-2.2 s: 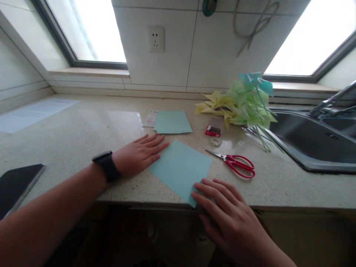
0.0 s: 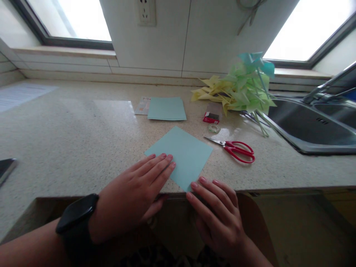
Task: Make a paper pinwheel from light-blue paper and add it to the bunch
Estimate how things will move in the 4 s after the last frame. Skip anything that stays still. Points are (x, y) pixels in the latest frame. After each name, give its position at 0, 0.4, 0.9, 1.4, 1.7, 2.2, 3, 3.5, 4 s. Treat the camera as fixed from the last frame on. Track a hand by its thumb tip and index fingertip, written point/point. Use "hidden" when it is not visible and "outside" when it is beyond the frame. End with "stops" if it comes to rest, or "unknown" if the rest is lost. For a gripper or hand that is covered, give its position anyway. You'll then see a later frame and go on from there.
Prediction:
left hand: (160, 194)/(177, 166) (161, 194)/(176, 166) (160, 193)/(176, 165) (161, 193)/(176, 166) (161, 193)/(176, 165) (166, 196)/(184, 174) unknown

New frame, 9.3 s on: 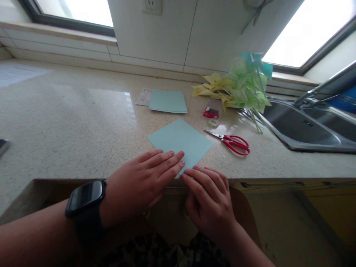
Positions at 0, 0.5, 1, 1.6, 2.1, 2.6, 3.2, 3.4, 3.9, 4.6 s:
light-blue square paper sheet: (180, 144) (178, 144) (178, 144) (176, 144) (169, 144) (161, 147) stops
right hand: (191, 188)/(182, 177) (193, 191)/(182, 177) (190, 190)/(181, 174) (188, 187)/(181, 169) (193, 187)/(185, 172) (196, 188)/(185, 172) (192, 185)/(184, 169) (190, 184)/(182, 166) (189, 183)/(182, 164) (195, 184)/(185, 171)

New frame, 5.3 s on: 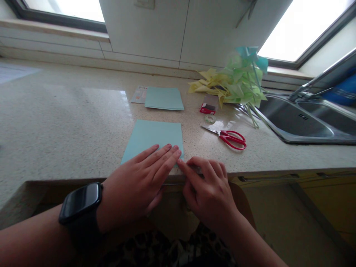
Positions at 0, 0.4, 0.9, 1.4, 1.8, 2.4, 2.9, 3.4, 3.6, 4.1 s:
light-blue square paper sheet: (156, 142) (157, 141) (171, 140) stops
left hand: (164, 184)/(181, 157) (165, 182)/(177, 160) (165, 183)/(180, 164) (163, 180)/(175, 167) (163, 180)/(177, 166) (163, 180)/(178, 169) (163, 180)/(177, 169) (163, 177)/(179, 162) stops
right hand: (188, 177)/(178, 161) (190, 180)/(180, 162) (195, 183)/(182, 171) (193, 182)/(179, 168) (189, 179)/(180, 162) (192, 179)/(183, 166) (191, 181)/(181, 169) (188, 177)/(179, 159) (188, 177)/(178, 156) (185, 177)/(177, 150)

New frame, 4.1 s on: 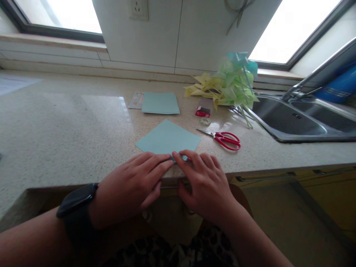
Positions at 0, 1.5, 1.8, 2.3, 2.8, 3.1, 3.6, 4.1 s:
left hand: (161, 180)/(176, 163) (159, 180)/(173, 159) (158, 179)/(172, 154) (157, 182)/(170, 154) (157, 182)/(175, 159) (158, 182)/(178, 162) stops
right hand: (182, 179)/(173, 153) (180, 180)/(174, 155) (180, 179)/(175, 152) (181, 181)/(175, 166) (185, 184)/(178, 173) (186, 185)/(178, 174) (187, 184)/(176, 163) (188, 187)/(178, 172)

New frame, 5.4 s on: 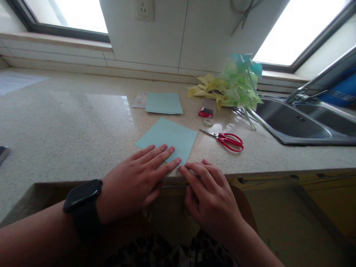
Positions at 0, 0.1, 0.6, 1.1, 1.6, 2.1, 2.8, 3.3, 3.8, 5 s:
left hand: (161, 182)/(181, 161) (161, 182)/(180, 158) (161, 182)/(177, 158) (160, 182)/(177, 158) (160, 184)/(177, 157) (160, 183)/(175, 155) (160, 181)/(176, 155) (164, 178)/(174, 162) (164, 179)/(174, 161) (160, 182)/(175, 158)
right hand: (189, 185)/(180, 167) (190, 185)/(180, 167) (189, 184)/(179, 167) (187, 182)/(178, 163) (186, 180)/(177, 161) (183, 178)/(176, 156) (178, 180)/(174, 153) (181, 177)/(177, 152) (179, 178)/(176, 158) (183, 180)/(176, 159)

